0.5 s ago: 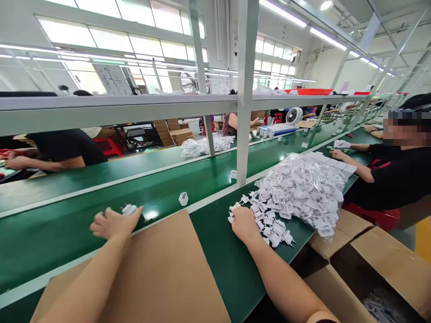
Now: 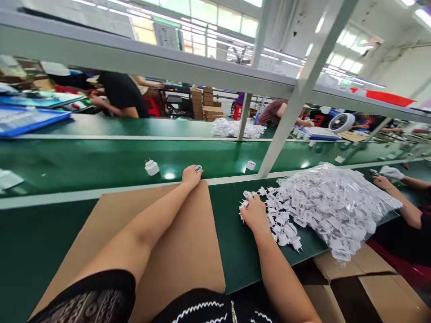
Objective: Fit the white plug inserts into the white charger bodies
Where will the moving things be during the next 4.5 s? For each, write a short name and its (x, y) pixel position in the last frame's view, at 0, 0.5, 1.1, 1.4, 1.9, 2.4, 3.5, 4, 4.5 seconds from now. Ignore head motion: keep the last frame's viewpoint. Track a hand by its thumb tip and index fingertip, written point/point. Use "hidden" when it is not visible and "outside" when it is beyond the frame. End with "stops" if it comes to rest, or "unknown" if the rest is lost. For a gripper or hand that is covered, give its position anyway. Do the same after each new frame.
white charger body: (198, 170) (202, 218) (192, 219) (186, 222) (183, 221) (164, 172) (91, 183) stops
white charger body: (251, 165) (251, 165) (251, 165) (251, 165) (251, 165) (251, 165) (202, 172) (198, 219) (201, 219)
white two-pin plug insert: (244, 204) (226, 199) (199, 212) (196, 217) (201, 215) (174, 165) (147, 167) stops
white two-pin plug insert: hidden hidden hidden hidden hidden (240, 196) (219, 205) (206, 214) (201, 217)
left hand: (203, 170)/(201, 170) (215, 221)/(216, 211) (213, 222)/(212, 218) (213, 222)/(211, 219) (212, 220)/(211, 218) (181, 172)/(174, 167) (207, 176)/(206, 171) (207, 225)/(206, 214) (206, 222)/(205, 219)
right hand: (245, 207)/(245, 201) (230, 202)/(232, 193) (216, 210)/(215, 205) (213, 212)/(208, 210) (214, 212)/(212, 203) (242, 197)/(241, 192) (220, 205)/(221, 200) (212, 213)/(207, 207) (209, 213)/(199, 210)

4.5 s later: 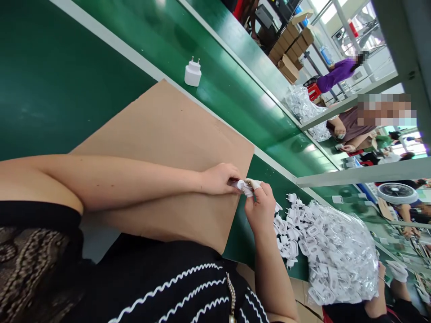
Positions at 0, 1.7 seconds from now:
white charger body: (236, 184) (254, 131)
white two-pin plug insert: (243, 187) (239, 115)
left hand: (242, 193)/(241, 189) (241, 125)/(235, 108)
right hand: (252, 190)/(245, 179) (238, 187)/(240, 180)

